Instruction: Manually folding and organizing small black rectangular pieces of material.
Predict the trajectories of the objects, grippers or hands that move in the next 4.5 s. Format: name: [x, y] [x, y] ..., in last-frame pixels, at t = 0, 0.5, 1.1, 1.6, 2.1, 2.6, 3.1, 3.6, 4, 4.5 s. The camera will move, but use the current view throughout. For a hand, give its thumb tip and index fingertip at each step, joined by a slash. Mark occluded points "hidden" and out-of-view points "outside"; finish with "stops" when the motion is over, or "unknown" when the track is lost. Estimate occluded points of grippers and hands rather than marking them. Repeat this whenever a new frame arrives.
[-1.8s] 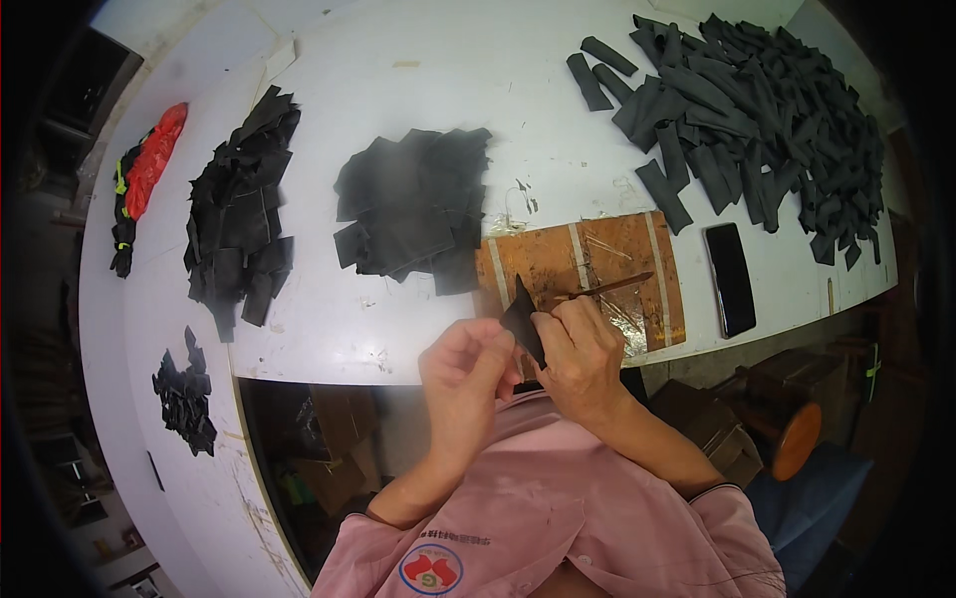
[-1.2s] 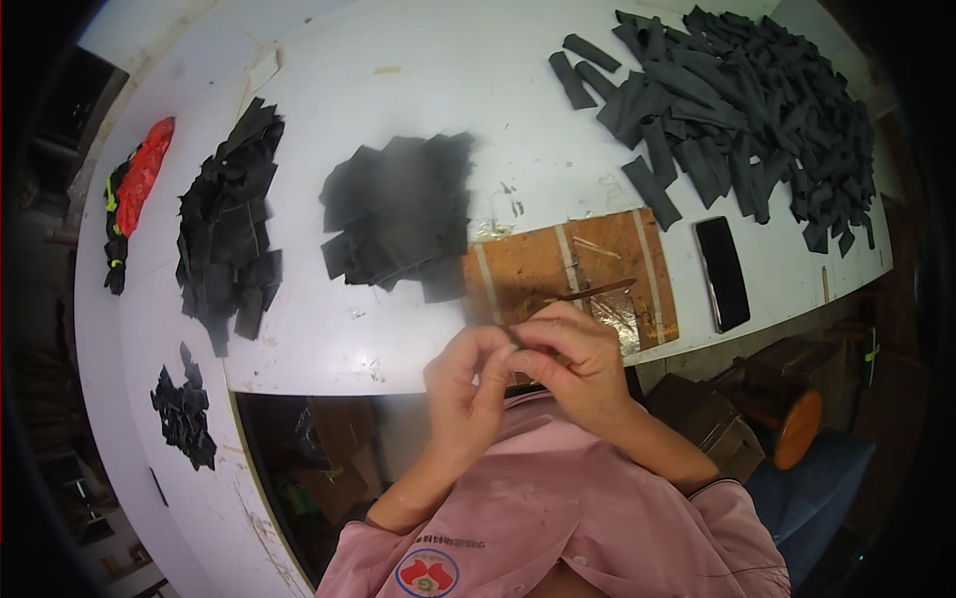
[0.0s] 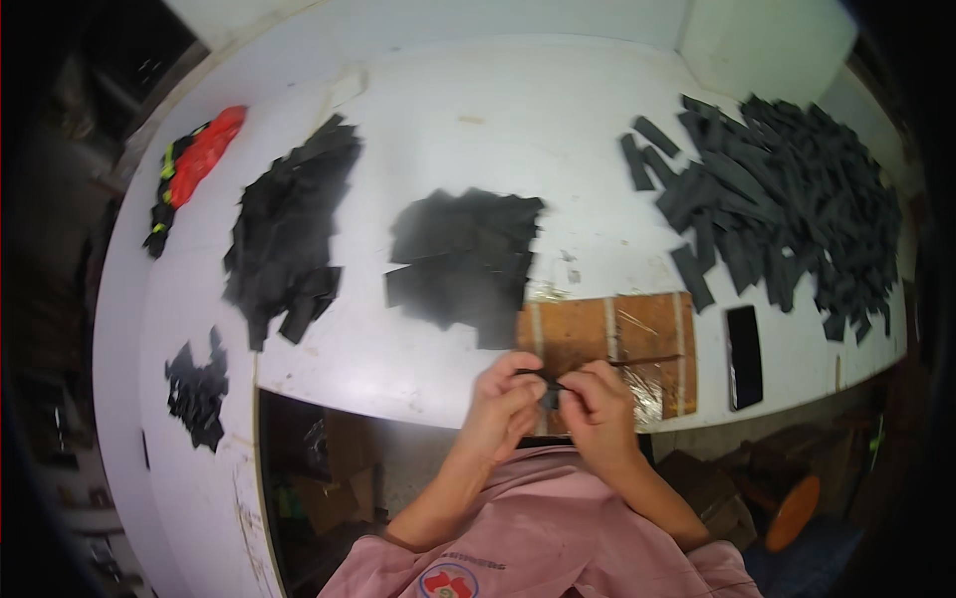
black fabric piece: [548, 392] [560, 397] [609, 425] [631, 358] [617, 352] [608, 360] [644, 357] [653, 370] [650, 362] [621, 364]
left hand: [539, 393]/[534, 368] [548, 394]/[546, 369] [600, 419]/[608, 399] [604, 341]/[634, 315] [587, 329]/[612, 303] [591, 344]/[609, 320] [626, 363]/[629, 338] [663, 388]/[659, 363] [662, 376]/[668, 345] [606, 347]/[618, 337]
right hand: [566, 396]/[566, 386] [572, 395]/[576, 407] [622, 414]/[624, 413] [654, 334]/[650, 356] [641, 323]/[635, 350] [630, 328]/[630, 354] [655, 342]/[657, 346] [620, 378]/[632, 367] [619, 378]/[631, 361] [613, 384]/[636, 377]

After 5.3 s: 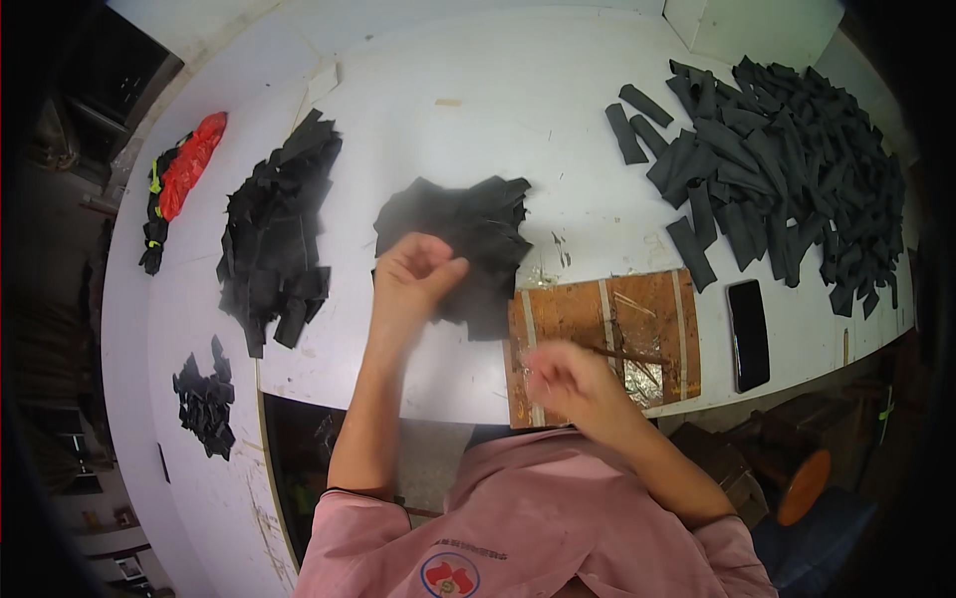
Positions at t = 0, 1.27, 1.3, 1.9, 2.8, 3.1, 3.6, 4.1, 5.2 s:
black fabric piece: hidden [524, 318] [523, 319] [521, 318] [512, 327] [510, 350] [502, 339] [508, 358] [557, 389]
left hand: [457, 262]/[445, 257] [500, 360]/[503, 346] [498, 361]/[501, 345] [492, 366]/[493, 340] [495, 356]/[493, 352] [507, 362]/[501, 352] [499, 354]/[487, 333] [501, 368]/[501, 338] [548, 404]/[548, 384]
right hand: [530, 388]/[531, 372] [528, 321]/[508, 324] [527, 322]/[509, 326] [524, 321]/[507, 330] [518, 359]/[528, 356] [518, 364]/[517, 350] [510, 351]/[510, 344] [521, 360]/[523, 361] [569, 404]/[578, 406]

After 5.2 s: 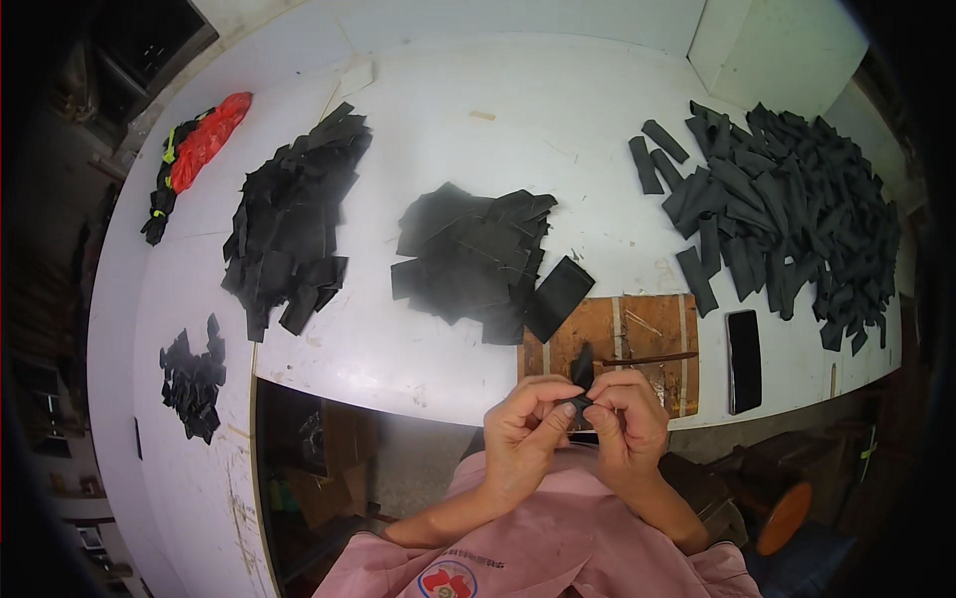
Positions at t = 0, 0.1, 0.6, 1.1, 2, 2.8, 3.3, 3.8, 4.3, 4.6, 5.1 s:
black fabric piece: [581, 387] [586, 391] [648, 439] [647, 377] [604, 363] [607, 360] [608, 361] [580, 359] [748, 168] [710, 182] [649, 205]
black fabric piece: [559, 298] [559, 298] [559, 298] [559, 298] [559, 298] [559, 298] [559, 298] [559, 298] [564, 290] [547, 281] [580, 369]
left hand: [570, 402]/[572, 382] [573, 406]/[573, 388] [653, 416]/[718, 346] [658, 380]/[650, 313] [640, 365]/[633, 359] [669, 375]/[671, 353] [662, 369]/[669, 347] [619, 350]/[620, 334] [563, 307]/[545, 283] [547, 313]/[541, 309] [556, 385]/[555, 377]
right hand: [593, 400]/[601, 403] [602, 399]/[609, 404] [710, 393]/[706, 407] [662, 329]/[653, 345] [652, 370]/[665, 350] [638, 371]/[642, 354] [634, 368]/[639, 352] [616, 378]/[637, 373] [728, 235]/[703, 272] [636, 383]/[629, 387] [595, 370]/[580, 361]

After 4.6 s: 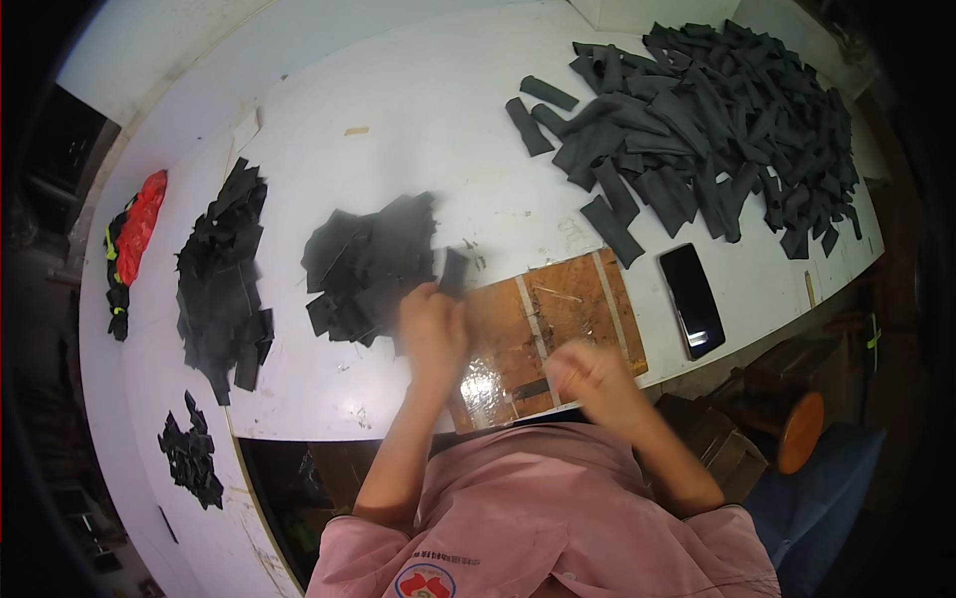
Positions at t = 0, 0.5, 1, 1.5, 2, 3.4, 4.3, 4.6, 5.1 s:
black fabric piece: [598, 121] [541, 166] stops
black fabric piece: [453, 275] [487, 364] [489, 349] [489, 351] [487, 353] [455, 373] [527, 393] [531, 388] [490, 329]
left hand: [457, 309]/[450, 307] [451, 391]/[453, 381] [462, 406]/[461, 390] [456, 410]/[459, 393] [455, 405]/[457, 393] [443, 393]/[440, 375] [504, 385]/[496, 366] [484, 338]/[536, 287] [472, 313]/[508, 275]
right hand: [552, 364]/[552, 367] [492, 366]/[477, 358] [487, 339]/[479, 342] [486, 340]/[478, 350] [482, 344]/[473, 354] [471, 397]/[465, 404] [546, 386]/[563, 386] [558, 342]/[567, 359] [518, 301]/[523, 330]

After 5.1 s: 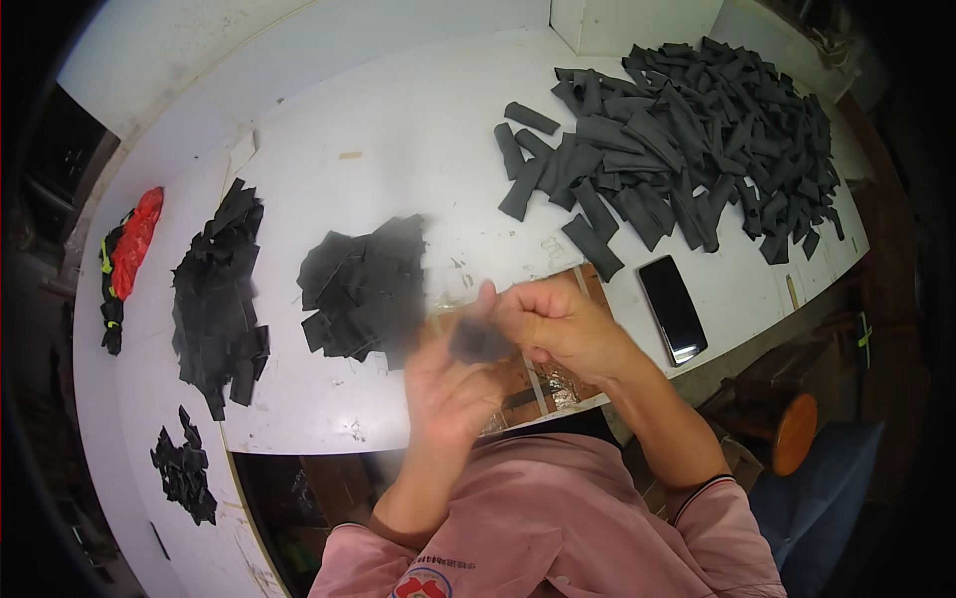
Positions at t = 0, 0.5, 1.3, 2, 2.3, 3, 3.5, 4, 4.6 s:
black fabric piece: [523, 188] [523, 188] [523, 188] [523, 188] [523, 188] [526, 186] [582, 254] [569, 304] [545, 347]
black fabric piece: [480, 341] [501, 358] [533, 358] [494, 361] [498, 362] hidden hidden hidden hidden
left hand: [462, 324]/[494, 289] [490, 362]/[488, 346] [543, 361]/[537, 339] [455, 352]/[452, 349] [461, 348]/[463, 345] [459, 320]/[460, 317] [432, 335]/[435, 328] [438, 352]/[438, 330] [458, 360]/[450, 317]
right hand: [504, 311]/[509, 339] [517, 364]/[532, 339] [524, 366]/[532, 355] [515, 379]/[532, 368] [515, 384]/[535, 372] [543, 187]/[541, 182] [607, 260]/[585, 256] [572, 311]/[570, 316] [556, 342]/[542, 326]

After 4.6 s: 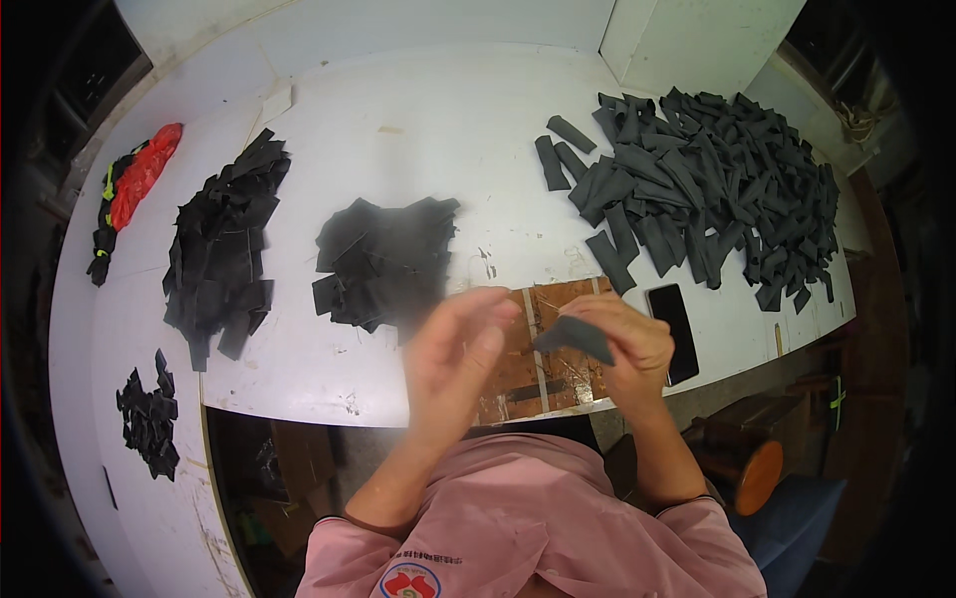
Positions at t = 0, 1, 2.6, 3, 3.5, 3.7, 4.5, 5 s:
black fabric piece: [577, 338] [659, 297] [647, 173] hidden hidden hidden hidden hidden
black fabric piece: hidden hidden hidden [329, 198] [454, 340] [454, 344] [483, 375] [489, 383]
black fabric piece: hidden hidden hidden [325, 203] [426, 354] [396, 315] hidden hidden
left hand: [504, 335]/[501, 293] [520, 325]/[525, 299] [388, 238]/[359, 214] [327, 230]/[325, 230] [424, 358]/[422, 363] [385, 339]/[377, 331] [459, 388]/[453, 374] [474, 389]/[473, 390]
right hand: [587, 335]/[577, 317] [665, 309]/[651, 290] [662, 217]/[640, 209] [575, 354]/[569, 346] [463, 354]/[468, 365] [462, 364]/[468, 360] [491, 389]/[498, 381] [498, 405]/[500, 392]

